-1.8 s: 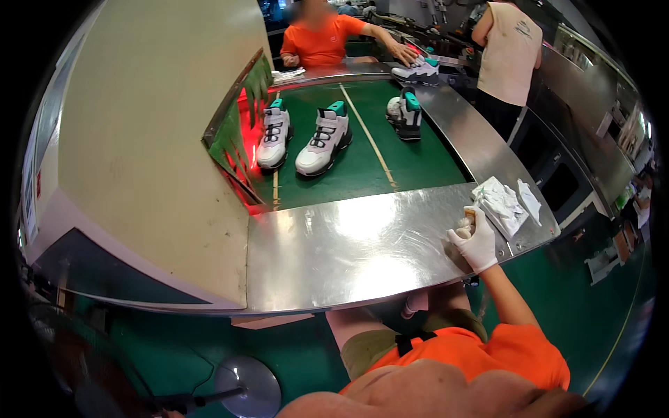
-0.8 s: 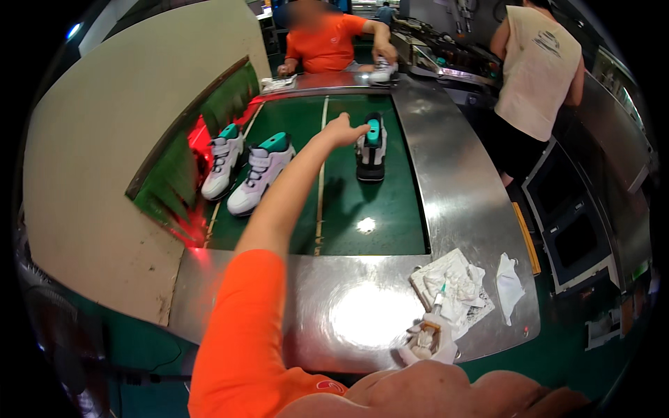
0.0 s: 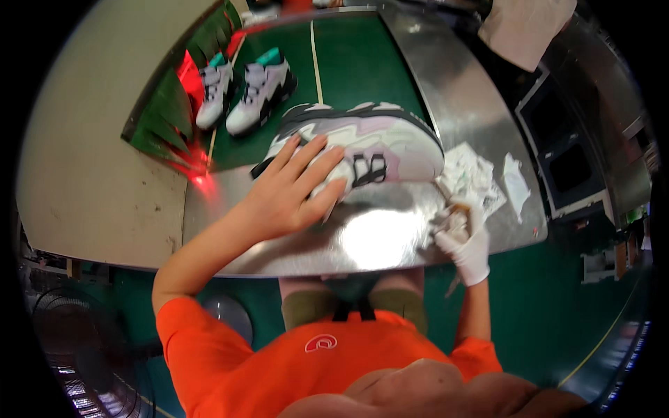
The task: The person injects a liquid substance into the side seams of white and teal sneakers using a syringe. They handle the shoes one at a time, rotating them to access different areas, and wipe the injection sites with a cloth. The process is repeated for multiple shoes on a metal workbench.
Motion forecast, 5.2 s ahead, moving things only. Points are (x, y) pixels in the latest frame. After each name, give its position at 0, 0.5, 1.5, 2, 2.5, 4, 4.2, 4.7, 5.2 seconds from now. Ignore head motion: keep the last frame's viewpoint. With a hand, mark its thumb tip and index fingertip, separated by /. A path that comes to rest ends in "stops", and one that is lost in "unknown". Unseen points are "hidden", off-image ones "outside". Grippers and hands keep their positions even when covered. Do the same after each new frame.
white and lilac sneaker: (361, 146) (334, 238) (331, 234) (335, 232) (323, 229) (332, 228) (330, 229) (336, 234) (348, 232)
syringe with teal tip: (461, 190) (454, 206) (465, 170) (420, 202) (360, 213) (373, 216) (383, 222) (414, 233) (436, 237)
left hand: (325, 192)/(339, 179) (312, 280)/(318, 278) (319, 280)/(320, 275) (322, 281)/(323, 274) (323, 282)/(325, 275) (315, 275)/(324, 270) (313, 274)/(324, 269) (314, 276)/(318, 266) (320, 271)/(326, 265)
right hand: (434, 238)/(452, 203) (445, 252)/(451, 218) (446, 220)/(461, 183) (446, 238)/(437, 203) (439, 257)/(385, 218) (439, 234)/(402, 219) (457, 243)/(411, 223) (487, 263)/(435, 243) (507, 276)/(454, 246)

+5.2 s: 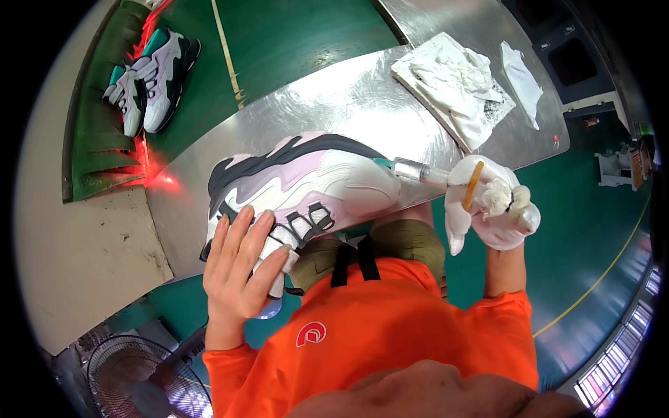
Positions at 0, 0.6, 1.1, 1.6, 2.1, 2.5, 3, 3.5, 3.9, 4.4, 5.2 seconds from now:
white and lilac sneaker: (298, 193) (286, 189) (288, 185) (298, 180) (309, 161) (288, 156) (284, 154) (220, 161) (203, 156) (258, 192) (288, 187)
syringe with teal tip: (418, 171) (427, 170) (433, 174) (432, 184) (414, 171) (393, 171) (396, 171) (288, 156) (192, 160) (425, 24) outside
left hand: (278, 253)/(280, 247) (303, 254)/(288, 240) (302, 253)/(293, 241) (300, 248)/(297, 237) (269, 221)/(267, 178) (263, 189)/(257, 123) (368, 128)/(376, 113) (191, 142)/(231, 82) (101, 145)/(132, 89) (275, 177)/(274, 102) (349, 190)/(357, 118)
right hand: (531, 226)/(449, 178) (513, 231)/(445, 182) (519, 236)/(449, 182) (467, 273)/(441, 197) (422, 284)/(417, 204) (389, 273)/(394, 209) (399, 272)/(394, 204) (365, 308)/(307, 212) (268, 276)/(216, 196) (400, 246)/(458, 87) (380, 203)/(444, 73)

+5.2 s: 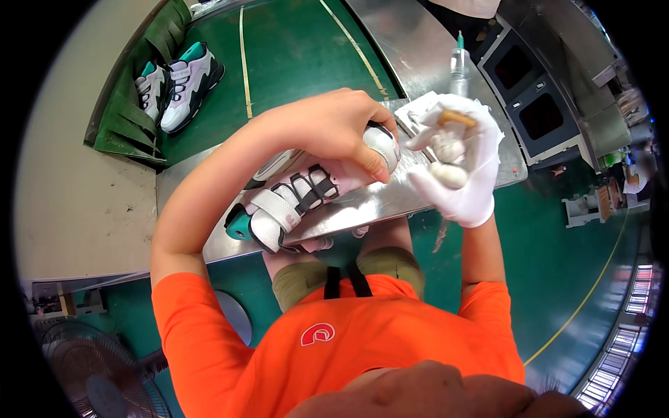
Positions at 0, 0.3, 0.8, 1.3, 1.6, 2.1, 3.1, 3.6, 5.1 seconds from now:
white and lilac sneaker: (314, 186) (316, 184) (315, 167) (205, 73) (214, 67) (190, 68) (195, 84) stops
white and lilac sneaker: hidden (296, 23) (296, 23) (296, 23) (296, 23) (296, 23) (320, 91) (312, 192) (316, 196)
syringe with teal tip: (459, 69) (466, 47) (508, 95) (443, 141) (446, 141) (448, 140) (441, 132) (445, 149) (415, 120)
left hand: (377, 175)/(382, 135) (384, 184)/(386, 145) (381, 157)/(381, 123) (172, 92)/(163, 95) (222, 106)/(207, 96) (225, 66)/(218, 59) (290, 135)/(301, 127) (287, 236)/(297, 226) (286, 228)/(296, 213)
right hand: (407, 170)/(446, 99) (420, 112)/(436, 69) (439, 141)/(463, 110) (406, 173)/(430, 146) (414, 172)/(437, 148) (410, 180)/(435, 154) (406, 172)/(427, 142) (437, 193)/(442, 164) (463, 175)/(436, 139)

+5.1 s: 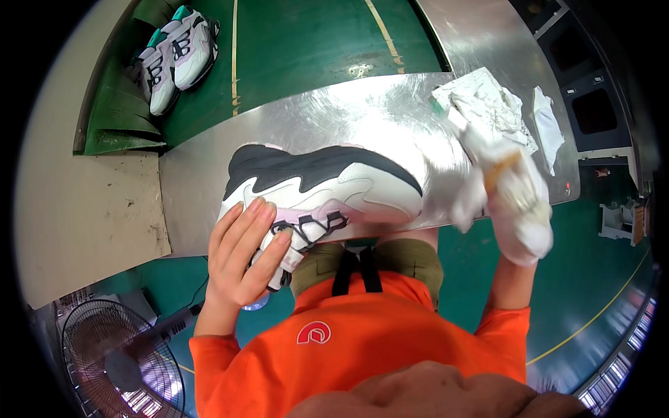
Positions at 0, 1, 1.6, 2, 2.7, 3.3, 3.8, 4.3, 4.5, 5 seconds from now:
white and lilac sneaker: (319, 196) (303, 198) (304, 198) (313, 200) (317, 200) (319, 199) (322, 198) (320, 198) (324, 198) (333, 179)
syringe with teal tip: (456, 119) (377, 49) (523, 119) (470, 185) (428, 188) (448, 202) (452, 213) (454, 222) (447, 224) (435, 214)
left hand: (277, 241)/(286, 229) (284, 242)/(294, 226) (295, 245)/(298, 232) (288, 242)/(295, 231) (280, 243)/(293, 232) (290, 253)/(296, 239) (306, 255)/(296, 239) (303, 254)/(296, 238) (296, 251)/(301, 235) (298, 239)/(293, 200)
right hand: (507, 218)/(481, 152) (398, 172)/(389, 85) (483, 202)/(512, 144) (548, 279)/(502, 198) (519, 256)/(462, 193) (518, 278)/(466, 218) (510, 297)/(466, 232) (479, 323)/(464, 242) (445, 330)/(450, 252) (408, 317)/(425, 264)

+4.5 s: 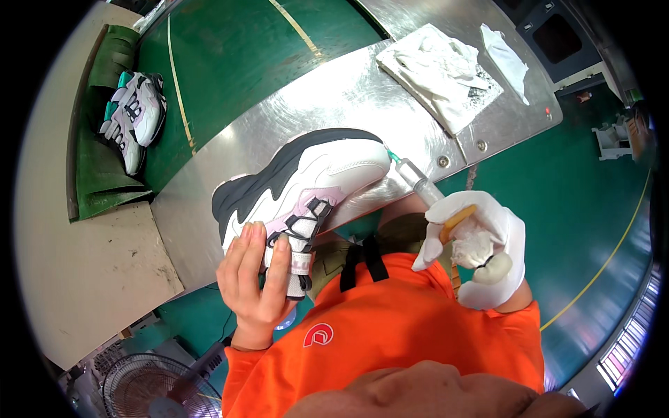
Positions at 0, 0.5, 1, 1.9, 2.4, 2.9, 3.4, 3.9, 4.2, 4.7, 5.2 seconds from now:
white and lilac sneaker: (298, 195) (298, 173) (297, 132) (277, 157) (229, 170) (240, 171) (250, 173) (250, 173) (248, 167) (323, 131) (353, 154)
syringe with teal tip: (417, 181) (405, 176) (381, 155) (396, 142) (206, 113) (239, 116) (272, 127) (285, 128) (301, 119) hidden hidden
left hand: (286, 254)/(282, 237) (283, 241)/(261, 204) (256, 183)/(243, 128) (337, 112)/(333, 93) (141, 132)/(164, 89) (147, 138)/(174, 121) (157, 137)/(187, 121) (161, 135)/(190, 121) (163, 135)/(190, 123) (323, 45)/(274, 5) (397, 74)/outside
right hand: (451, 292)/(430, 209) (410, 289)/(409, 229) (383, 242)/(379, 184) (438, 261)/(410, 180) (354, 237)/(249, 140) (329, 158)/(265, 118) (358, 149)/(295, 126) (375, 138)/(312, 128) (396, 120)/(325, 111) unknown

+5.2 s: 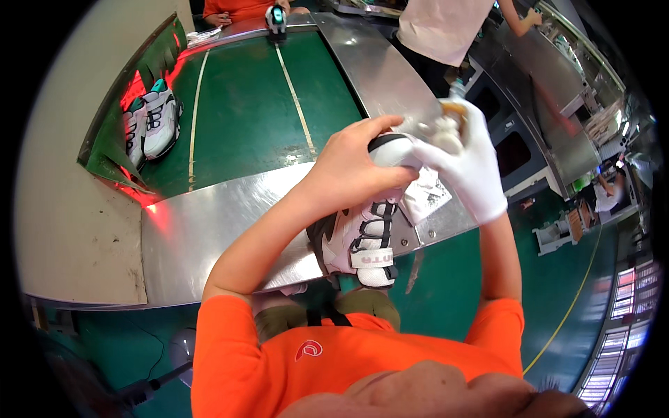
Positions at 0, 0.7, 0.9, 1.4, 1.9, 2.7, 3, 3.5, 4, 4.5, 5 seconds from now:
white and lilac sneaker: (368, 214) (225, 117) (187, 115) (175, 123) stops
white and lilac sneaker: (276, 21) (276, 21) (276, 21) (276, 21) (276, 21) (323, 70) (332, 69) (285, 199) (288, 247) (284, 254) (275, 262)
syringe with teal tip: (457, 90) (400, 177) (404, 178) (472, 173) (459, 173) (411, 184) (410, 184) (437, 162) (399, 219) (353, 219) (367, 216)
left hand: (408, 174)/(396, 125) (178, 115)/(174, 113) (173, 141)/(174, 146) (356, 121)/(356, 110) (438, 166)/(444, 165) (318, 64)/(295, 49) (320, 84)/(309, 62) (266, 234)/(279, 219) (273, 287)/(276, 284) (272, 286)/(274, 285) (266, 290)/(269, 282)
right hand: (415, 145)/(443, 105) (365, 208)/(386, 183) (378, 207)/(393, 186) (480, 190)/(472, 179) (491, 196)/(477, 191) (370, 217)/(393, 195) (380, 212)/(400, 187) (402, 198)/(422, 171) (433, 255)/(414, 227) (437, 235)/(375, 226) (444, 232)/(387, 226)

